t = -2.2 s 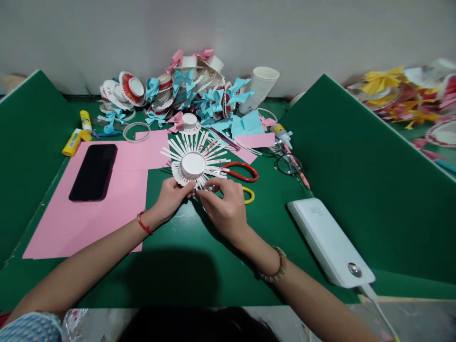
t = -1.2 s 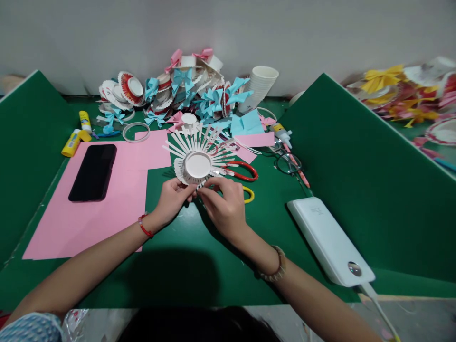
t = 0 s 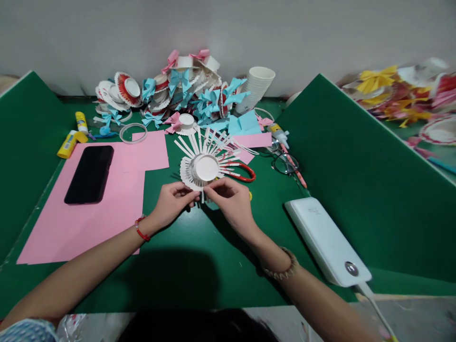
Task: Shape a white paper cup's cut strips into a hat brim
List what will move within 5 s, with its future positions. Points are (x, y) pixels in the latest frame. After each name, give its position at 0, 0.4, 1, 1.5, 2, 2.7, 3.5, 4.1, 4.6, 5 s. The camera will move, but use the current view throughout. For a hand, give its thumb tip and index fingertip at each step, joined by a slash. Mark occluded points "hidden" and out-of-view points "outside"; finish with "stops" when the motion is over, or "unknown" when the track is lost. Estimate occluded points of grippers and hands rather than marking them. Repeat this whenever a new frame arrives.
white paper cup with cut strips: (205, 167) (208, 172) (203, 175) (195, 166) (194, 164) (191, 168) (195, 171) (201, 171) (194, 167) (194, 168)
left hand: (202, 194)/(197, 198) (199, 194)/(194, 195) (200, 193)/(194, 194) (195, 188)/(190, 190) (198, 186)/(193, 192) (198, 188)/(194, 193) (196, 189)/(193, 190) (202, 195)/(197, 192) (196, 189)/(190, 194) (197, 191)/(187, 196)
right hand: (204, 189)/(208, 191) (202, 191)/(209, 195) (201, 191)/(210, 188) (203, 190)/(202, 191) (201, 192)/(198, 192) (201, 192)/(197, 193) (202, 191)/(200, 193) (203, 189)/(211, 187) (211, 181)/(228, 171) (200, 192)/(218, 170)

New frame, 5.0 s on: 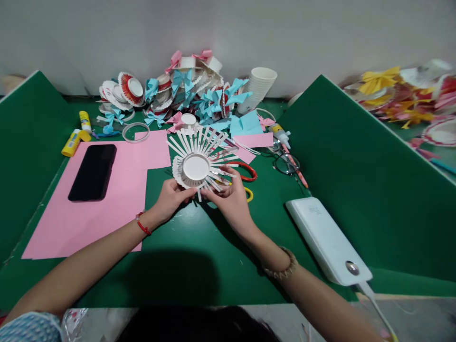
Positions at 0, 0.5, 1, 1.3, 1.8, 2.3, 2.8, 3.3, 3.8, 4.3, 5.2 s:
left hand: (199, 189)/(189, 194) (199, 188)/(192, 194) (197, 186)/(191, 194) (197, 186)/(191, 194) (196, 186)/(190, 194) (196, 187)/(190, 191) (198, 192)/(198, 188) (201, 194)/(199, 191) (203, 192)/(199, 185) (202, 191)/(196, 194) (199, 187)/(194, 193)
right hand: (201, 190)/(219, 169) (204, 190)/(201, 192) (204, 192)/(201, 193) (200, 193)/(205, 193) (202, 193)/(201, 195) (201, 193)/(197, 192) (203, 190)/(204, 192) (205, 189)/(210, 189) (204, 188)/(208, 188) (204, 188)/(208, 188) (205, 192)/(201, 191)

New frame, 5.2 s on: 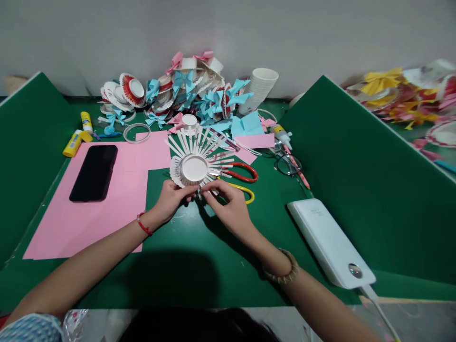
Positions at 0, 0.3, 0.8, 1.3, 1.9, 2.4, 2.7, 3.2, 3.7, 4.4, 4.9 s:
white paper cup with cut strips: (195, 167) (190, 164) (192, 163) (202, 173) (204, 175) (208, 170) (208, 173) (198, 173) (195, 167) stops
right hand: (205, 193)/(202, 192) (204, 196)/(198, 190) (202, 196)/(199, 196) (207, 192)/(204, 191) (208, 189)/(207, 192) (209, 187)/(213, 189) (207, 189)/(212, 192) (208, 186)/(216, 183) (203, 192)/(216, 187) (202, 194)/(203, 195) (203, 196)/(199, 196)

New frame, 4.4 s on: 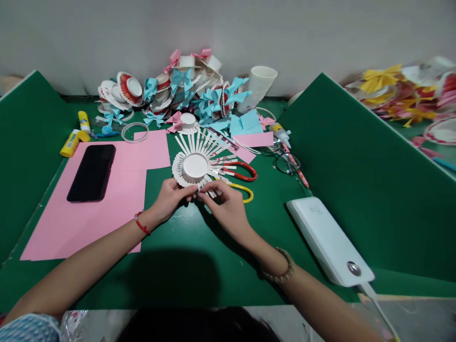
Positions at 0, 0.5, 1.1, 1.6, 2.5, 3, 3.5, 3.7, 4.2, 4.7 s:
white paper cup with cut strips: (195, 165) (195, 166) (193, 168) (198, 172) (203, 167) (204, 168) (202, 171) (204, 174) (203, 169) (199, 173)
right hand: (200, 193)/(202, 195) (202, 195)/(197, 195) (202, 192)/(196, 192) (204, 190)/(207, 193) (205, 186)/(212, 188) (205, 188)/(209, 189) (201, 192)/(203, 195) (202, 192)/(205, 194) (202, 191)/(207, 190) (203, 191)/(211, 187)

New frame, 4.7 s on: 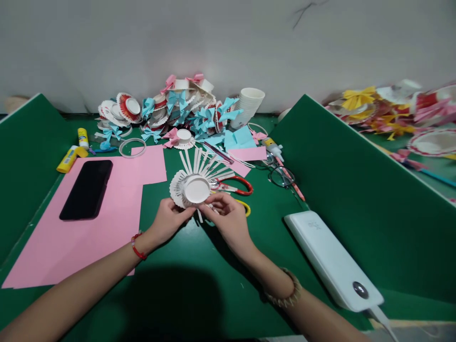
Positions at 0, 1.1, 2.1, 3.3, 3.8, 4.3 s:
white paper cup with cut strips: (196, 188) (191, 184) (191, 185) (187, 182) (186, 181) (193, 189)
right hand: (200, 207)/(208, 203) (196, 211)/(207, 201) (201, 202)/(202, 198) (200, 210)/(195, 209) (200, 210)/(195, 210) (201, 206)/(201, 209)

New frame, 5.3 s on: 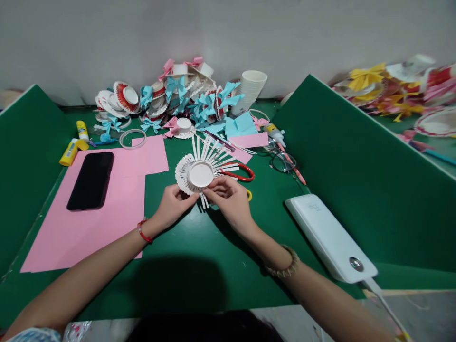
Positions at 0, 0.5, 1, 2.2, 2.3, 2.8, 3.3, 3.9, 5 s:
white paper cup with cut strips: (200, 174) (196, 173) (192, 174) (191, 175) (192, 176) (197, 174) (202, 176) (199, 175) (204, 171)
right hand: (204, 190)/(211, 187) (200, 194)/(208, 187) (205, 190)/(208, 190) (201, 194)/(199, 195) (203, 192)/(201, 196) (205, 190)/(208, 193) (204, 191)/(211, 194) stops

